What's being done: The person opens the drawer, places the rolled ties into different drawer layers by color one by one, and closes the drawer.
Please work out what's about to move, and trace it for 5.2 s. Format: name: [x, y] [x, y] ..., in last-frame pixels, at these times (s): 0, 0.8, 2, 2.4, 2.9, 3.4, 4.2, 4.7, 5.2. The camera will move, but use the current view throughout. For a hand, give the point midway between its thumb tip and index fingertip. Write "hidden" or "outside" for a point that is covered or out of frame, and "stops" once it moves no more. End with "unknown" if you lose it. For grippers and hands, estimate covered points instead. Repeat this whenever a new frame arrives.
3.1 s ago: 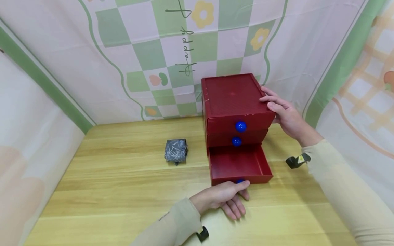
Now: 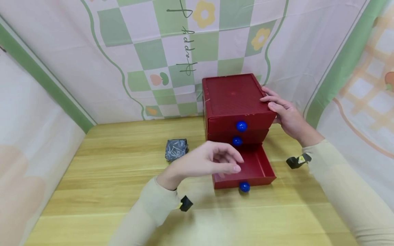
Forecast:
left hand: [246, 167] [196, 127] [181, 137] [181, 139] [183, 143] [184, 143] stops

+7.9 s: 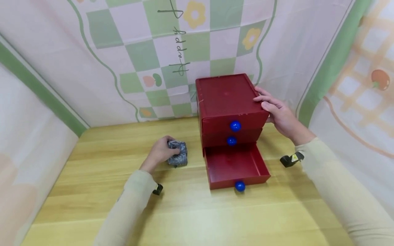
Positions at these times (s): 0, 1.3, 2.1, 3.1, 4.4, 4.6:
rolled grey patterned tie: [177, 154] [181, 154] [187, 154] [211, 161] [227, 161] [227, 161]
left hand: [185, 145] [189, 146] [195, 145] [221, 151] [236, 153] [237, 153]

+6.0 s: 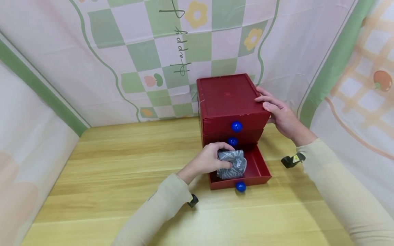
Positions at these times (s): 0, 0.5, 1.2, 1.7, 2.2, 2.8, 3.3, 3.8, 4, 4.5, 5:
left hand: [241, 159] [243, 160] [243, 161] [243, 159] [241, 155] [239, 154] [239, 156] [239, 163] [239, 164] [242, 166] [247, 166]

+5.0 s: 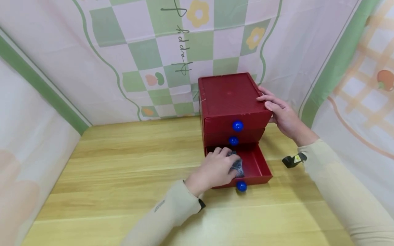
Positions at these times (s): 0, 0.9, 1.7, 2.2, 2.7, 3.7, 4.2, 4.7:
left hand: [248, 166] [263, 199] [260, 189] [259, 189] [259, 189] [258, 186] [256, 184] [255, 183]

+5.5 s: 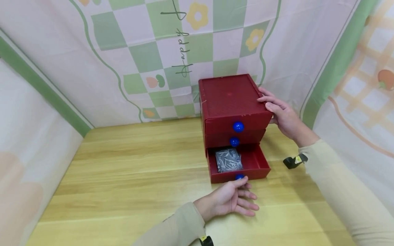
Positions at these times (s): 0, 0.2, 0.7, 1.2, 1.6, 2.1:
red plastic drawer with blue knob: [239, 165] [239, 166] [236, 162] [234, 156] [232, 153] hidden
left hand: [257, 182] [257, 182] [252, 174] [250, 163] [249, 159] unknown

